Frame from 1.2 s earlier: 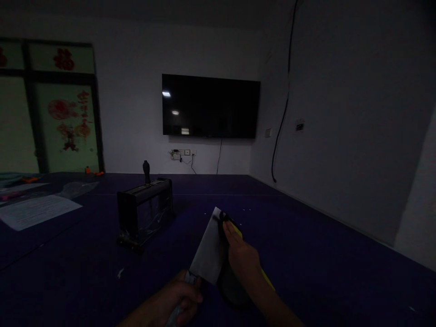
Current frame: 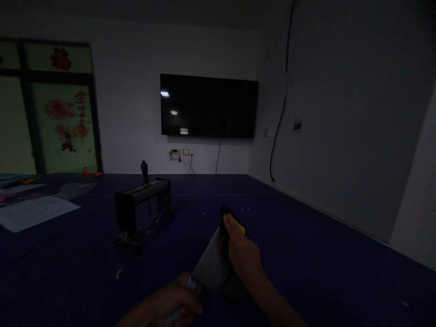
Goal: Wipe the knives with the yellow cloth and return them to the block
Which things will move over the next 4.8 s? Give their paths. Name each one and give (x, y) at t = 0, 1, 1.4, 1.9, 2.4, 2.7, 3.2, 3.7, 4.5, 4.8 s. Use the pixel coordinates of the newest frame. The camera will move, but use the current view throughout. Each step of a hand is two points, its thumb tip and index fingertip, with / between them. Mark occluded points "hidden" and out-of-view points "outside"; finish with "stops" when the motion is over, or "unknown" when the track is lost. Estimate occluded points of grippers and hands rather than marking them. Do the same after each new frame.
steel cleaver with patterned handle: (211, 266) (205, 257) (202, 255) (198, 244) (189, 239) (199, 244) (203, 254) (210, 261) (199, 244) (204, 255)
yellow cloth with dark backing: (236, 257) (235, 259) (231, 259) (222, 269) (225, 268) (222, 270) (227, 262) (237, 257) (223, 267) (228, 261)
left hand: (198, 314)/(193, 300) (195, 298)/(192, 289) (196, 291)/(191, 287) (195, 279)/(181, 289) (188, 272)/(180, 276) (194, 283)/(182, 290) (194, 294)/(193, 287) (196, 305)/(194, 293) (191, 282)/(180, 287) (194, 295)/(192, 287)
right hand: (236, 239)/(223, 216) (237, 243)/(222, 220) (222, 257)/(203, 236) (206, 278)/(185, 261) (213, 273)/(191, 257) (208, 277)/(185, 259) (223, 254)/(202, 237) (238, 240)/(223, 218) (209, 278)/(186, 259) (219, 260)/(198, 241)

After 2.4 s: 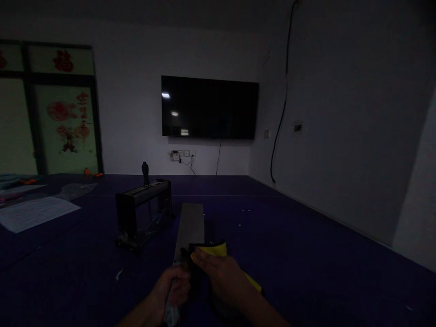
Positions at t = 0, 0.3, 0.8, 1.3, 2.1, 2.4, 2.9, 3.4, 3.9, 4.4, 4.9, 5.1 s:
steel cleaver with patterned handle: (189, 241) (198, 246) (202, 256) (209, 264) (199, 246) (203, 257) (211, 265) (209, 265) (201, 253) (196, 240) (186, 218) (196, 233)
yellow cloth with dark backing: (224, 271) (222, 272) (227, 264) (236, 259) (222, 269) (228, 264) (237, 258) (236, 258) (226, 265) (221, 268) (216, 275) (208, 280)
left hand: (187, 274)/(180, 278) (194, 286)/(181, 293) (193, 297)/(192, 289) (195, 308)/(193, 296) (191, 285)/(179, 289) (193, 298)/(191, 290) (196, 311)/(195, 297) (196, 308)/(192, 296) (192, 293)/(190, 286) (187, 282)/(182, 283) (183, 260)/(179, 264) (178, 268)/(184, 263)
right hand: (212, 275)/(190, 259) (207, 280)/(184, 262) (222, 256)/(202, 239) (238, 242)/(223, 220) (208, 280)/(185, 261) (218, 263)/(198, 242) (237, 241)/(221, 219) (235, 243)/(220, 221) (216, 269)/(195, 245) (211, 279)/(188, 258) (221, 249)/(211, 228) (208, 251)/(201, 245)

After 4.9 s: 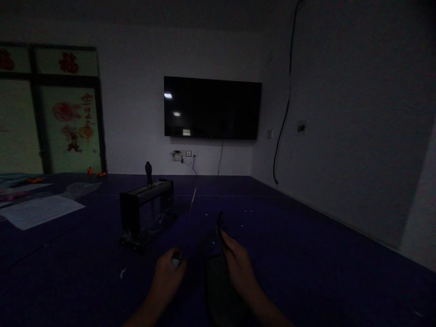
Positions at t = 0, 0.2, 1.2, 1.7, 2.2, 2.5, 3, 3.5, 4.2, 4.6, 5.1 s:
steel cleaver with patterned handle: (189, 218) (199, 233) (209, 245) (201, 246) (197, 243) (196, 242) (196, 242) (196, 242) (202, 246) (209, 253) (209, 254)
yellow cloth with dark backing: (219, 275) (211, 280) (225, 282) (223, 282) (240, 268) (235, 267) (231, 265) (231, 264) (237, 262) stops
left hand: (186, 260)/(182, 264) (182, 268)/(187, 262) (211, 291)/(212, 296) (210, 284)/(207, 292) (209, 279)/(205, 292) (212, 279)/(206, 295) (213, 284)/(208, 295) (213, 290)/(205, 301) (216, 299)/(206, 301) (217, 314)/(203, 314) (212, 315)/(203, 312)
right hand: (224, 249)/(214, 228) (211, 251)/(204, 245) (220, 242)/(220, 253) (214, 246)/(212, 250) (237, 239)/(233, 224) (210, 274)/(196, 263) (211, 290)/(189, 271) (206, 281)/(190, 269) (221, 263)/(200, 243) (236, 240)/(224, 223) (239, 238)/(225, 220)

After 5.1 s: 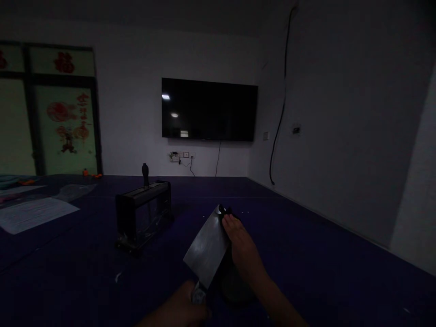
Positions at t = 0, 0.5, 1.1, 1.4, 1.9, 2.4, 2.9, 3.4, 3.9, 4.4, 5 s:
steel cleaver with patterned handle: (206, 255) (205, 253) (206, 247) (208, 251) (213, 261) (214, 261) (211, 253) (199, 245) (197, 242) (199, 247) (207, 256)
yellow cloth with dark backing: (236, 262) (234, 261) (226, 267) (228, 267) (239, 256) (239, 255) (230, 264) (222, 266) (221, 265) (225, 260) (235, 256)
left hand: (210, 316)/(200, 313) (211, 310)/(204, 310) (217, 309)/(217, 283) (217, 311)/(213, 305) (218, 325)/(212, 314) (214, 324)/(210, 311) (212, 320)/(217, 299) (212, 303)/(209, 292) (209, 299)/(208, 294) (213, 302)/(200, 306) (214, 317)/(202, 309)
right hand: (236, 238)/(223, 221) (217, 263)/(196, 250) (203, 282)/(183, 270) (209, 273)/(187, 260) (235, 240)/(218, 221) (237, 239)/(223, 219) (203, 275)/(185, 258) (193, 292)/(179, 276) (197, 288)/(181, 278) (213, 269)/(194, 258) (233, 243)/(219, 227)

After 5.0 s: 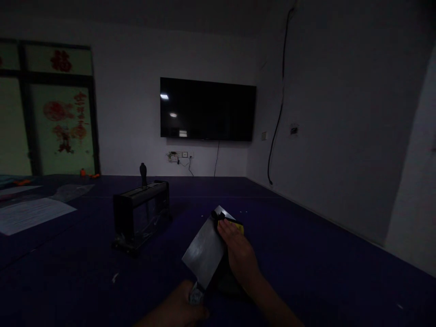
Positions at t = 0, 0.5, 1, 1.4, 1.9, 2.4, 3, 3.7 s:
steel cleaver with patterned handle: (204, 256) (206, 258) (209, 261) (208, 260) (207, 259) (204, 253) (198, 245) (184, 241)
yellow cloth with dark backing: (232, 255) (234, 255) (235, 254) (234, 253) (232, 255) (227, 263) (219, 267) hidden
left hand: (211, 316)/(199, 309) (208, 315)/(201, 309) (210, 319)/(207, 305) (209, 316)/(207, 308) (209, 314)/(205, 311) (216, 305)/(210, 312) (209, 300)/(210, 283) (203, 281)/(191, 303)
right hand: (230, 243)/(216, 227) (236, 242)/(226, 223) (231, 240)/(222, 221) (226, 243)/(216, 224) (219, 254)/(206, 233) (205, 269)/(191, 245) (190, 285)/(174, 273) unknown

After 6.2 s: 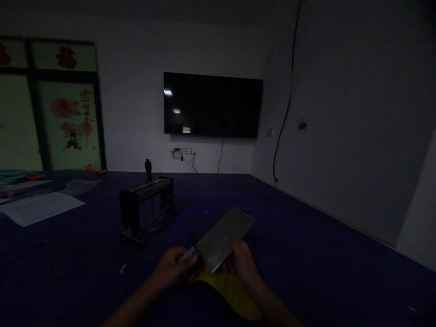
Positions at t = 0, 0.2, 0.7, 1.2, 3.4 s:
steel cleaver with patterned handle: (217, 244) (216, 245) (219, 236) (221, 231) (143, 164)
yellow cloth with dark backing: (228, 288) (228, 288) (228, 288) (228, 288) (233, 271)
left hand: (197, 256)/(191, 265) (193, 259)/(197, 276) (175, 233)/(187, 246) (184, 223)/(188, 228) (150, 133)/(140, 141)
right hand: (225, 236)/(223, 254) (228, 234)/(225, 255) (231, 231)/(225, 244) (240, 233)/(225, 245) (211, 258)/(213, 280)

